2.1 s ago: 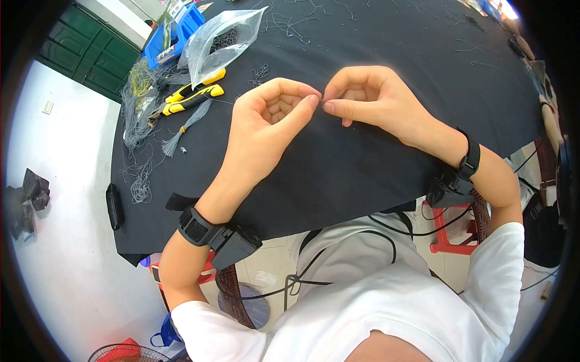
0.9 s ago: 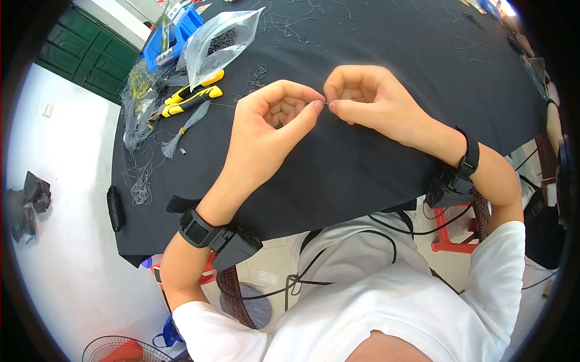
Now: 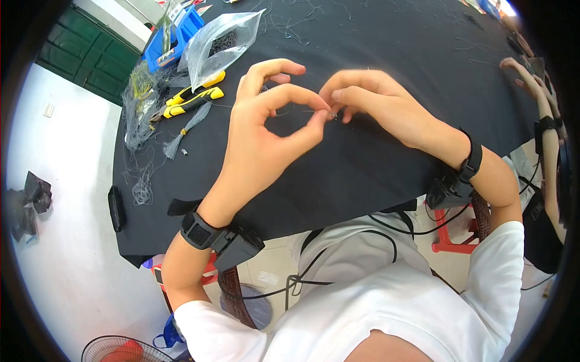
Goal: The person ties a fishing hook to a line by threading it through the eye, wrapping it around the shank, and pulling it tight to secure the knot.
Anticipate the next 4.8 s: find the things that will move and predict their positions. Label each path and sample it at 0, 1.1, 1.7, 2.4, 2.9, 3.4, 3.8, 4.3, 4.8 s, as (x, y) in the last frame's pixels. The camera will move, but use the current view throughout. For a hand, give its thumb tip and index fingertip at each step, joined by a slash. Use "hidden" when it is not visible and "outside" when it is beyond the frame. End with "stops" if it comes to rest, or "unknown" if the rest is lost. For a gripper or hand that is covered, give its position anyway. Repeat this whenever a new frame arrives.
small dark fishing hook: (333, 116) (335, 116) (319, 102) (321, 95) (325, 105) (323, 102) (316, 102) (315, 101) (324, 100)
thin grey fishing line: (304, 110) (332, 61) (340, 102) (326, 102) (327, 108) (324, 107) (327, 107) (330, 111) (319, 108)
left hand: (310, 117)/(314, 103) (319, 120)/(322, 115) (298, 106)/(306, 95) (300, 99)/(306, 93) (307, 105)/(314, 100) (308, 108)/(309, 98) (306, 100)/(306, 95) (306, 99)/(305, 92) (317, 96)/(315, 89)
right hand: (339, 94)/(323, 107) (382, 20)/(365, 19) (343, 77)/(335, 85) (345, 101)/(338, 108) (345, 105)/(337, 111) (341, 99)/(329, 99) (336, 96)/(330, 99) (333, 94)/(331, 98) (329, 111)/(328, 115)

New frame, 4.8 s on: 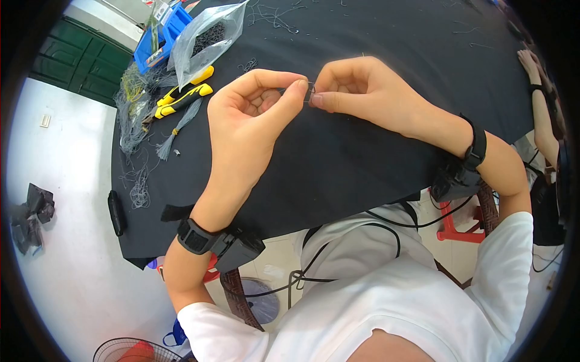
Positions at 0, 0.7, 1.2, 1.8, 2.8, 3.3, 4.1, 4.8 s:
small dark fishing hook: (312, 91) (303, 84) (322, 95) (318, 84) (335, 106) (323, 96) (339, 99) (335, 99)
thin grey fishing line: (307, 100) (309, 87) (334, 107) (311, 103) (331, 88) (316, 103) (333, 89) (327, 89)
left hand: (303, 86)/(302, 79) (293, 85)/(292, 78) (309, 103)/(310, 86) (301, 82)/(303, 71) (320, 107)/(322, 93) (304, 94)/(305, 80) (328, 104)/(327, 90) (317, 102)/(318, 87)
right hand: (318, 102)/(319, 106) (330, 87)/(332, 84) (329, 80)/(325, 81) (315, 112)/(320, 115) (336, 66)/(336, 68) (325, 111)/(333, 114) (343, 78)/(342, 76) (328, 77)/(329, 81)

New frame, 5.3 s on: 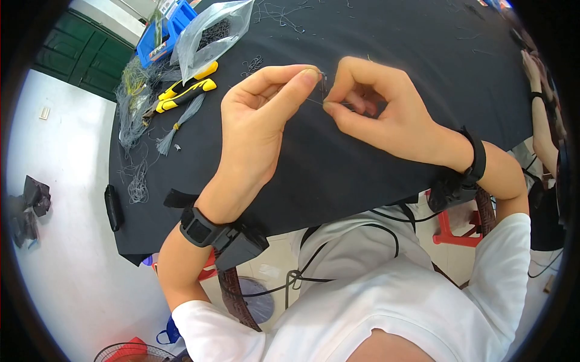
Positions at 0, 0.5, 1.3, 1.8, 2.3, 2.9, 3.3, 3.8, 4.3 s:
small dark fishing hook: (324, 82) (326, 84) (329, 85) (350, 107) (326, 89) (331, 97) (350, 111) (325, 88) hidden
thin grey fishing line: (316, 101) (319, 102) (327, 91) (344, 85) (317, 105) (328, 88) (342, 87) (316, 113) (331, 94)
left hand: (306, 79)/(312, 68) (309, 81)/(314, 70) (317, 88)/(319, 76) (334, 106)/(337, 97) (308, 83)/(313, 74) (321, 93)/(321, 86) (336, 108)/(336, 100) (306, 82)/(315, 75) (321, 89)/(323, 80)
right hand: (336, 112)/(346, 109) (334, 119)/(343, 115) (342, 100)/(341, 98) (350, 68)/(356, 68) (328, 111)/(336, 110) (346, 93)/(345, 90) (346, 70)/(349, 67) (325, 106)/(335, 110) (347, 87)/(347, 82)

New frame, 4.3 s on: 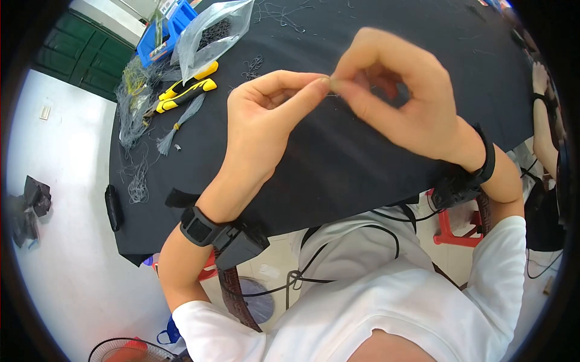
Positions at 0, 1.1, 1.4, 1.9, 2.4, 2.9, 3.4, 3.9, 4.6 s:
small dark fishing hook: hidden (324, 80) (342, 96) (352, 108) (315, 73) (345, 96) (330, 85) (314, 75) (316, 79)
thin grey fishing line: (332, 94) (316, 105) (344, 100) (344, 88) (309, 113) (337, 85) (331, 88) (307, 110) (304, 116)
left hand: (321, 89)/(323, 80) (311, 78)/(314, 71) (328, 94)/(333, 87) (335, 105)/(339, 98) (298, 74)/(301, 64) (331, 92)/(332, 83) (321, 86)/(322, 76) (296, 66)/(301, 63) (297, 71)/(303, 64)
right hand: (348, 87)/(347, 82) (330, 121)/(336, 113) (347, 78)/(349, 73) (338, 66)/(344, 69) (322, 112)/(328, 114) (348, 74)/(342, 70) (348, 84)/(343, 75) (328, 143)/(330, 135) (330, 95)/(329, 83)

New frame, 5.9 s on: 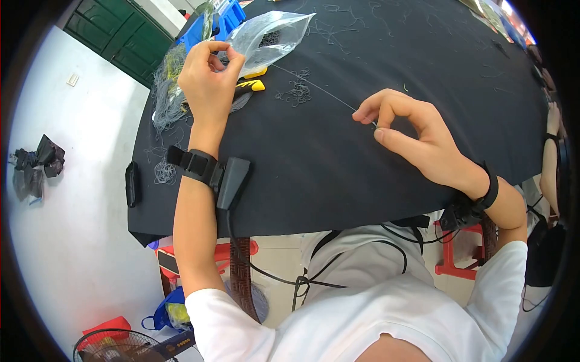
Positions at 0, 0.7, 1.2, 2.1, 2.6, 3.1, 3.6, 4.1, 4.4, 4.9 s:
small dark fishing hook: (375, 126) (374, 130) (375, 122) (375, 108) (368, 123) (359, 80) hidden hidden hidden hidden
thin grey fishing line: (308, 83) (297, 87) (368, 76) (356, 135) (379, 132) (416, 75) hidden hidden hidden hidden
left hand: (234, 53)/(226, 51) (206, 55)/(199, 54) (247, 41)/(243, 36) (352, 110)/(361, 98) (357, 108)/(363, 96) (343, 87)/(346, 80) (356, 95)/(328, 128) (335, 95)/(335, 142) (322, 115)/(336, 136) (331, 102)/(342, 128)
right hand: (384, 136)/(390, 137) (384, 140)/(391, 141) (384, 96)/(381, 108) (380, 118)/(369, 116) (380, 114)/(375, 116) (449, 77)/(446, 81) unknown

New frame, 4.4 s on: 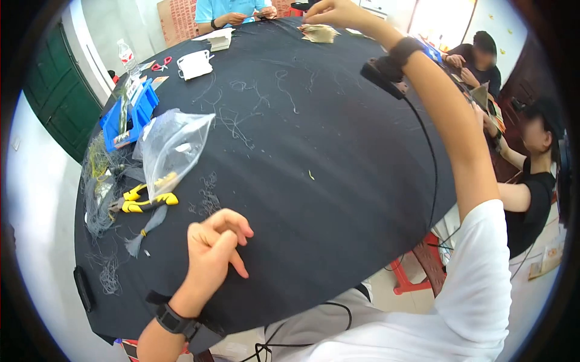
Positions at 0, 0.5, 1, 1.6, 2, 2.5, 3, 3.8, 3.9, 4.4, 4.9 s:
grey line with tied hook: hidden (399, 82) (414, 114) (425, 142) (383, 172) (275, 239) (269, 271) (263, 277) stops
left hand: (231, 239)/(247, 258) (237, 225)/(251, 250) (241, 226)/(254, 253) (240, 229)/(253, 254) (236, 213)/(253, 245) (212, 209)/(271, 228) (243, 225)/(240, 203) (252, 229)/(254, 218) (248, 228)/(249, 218) (253, 230)/(251, 211) (241, 217)/(255, 216)
right hand: (310, 21)/(309, 22) (244, 41)/(242, 40) (356, 64)/(356, 65) (418, 132)/(418, 127) (400, 132)/(402, 127) (240, 193)/(221, 163) (269, 207)/(262, 210) (263, 223)/(263, 225) (264, 219)/(262, 222) (265, 219)/(262, 218) (273, 210)/(269, 207)

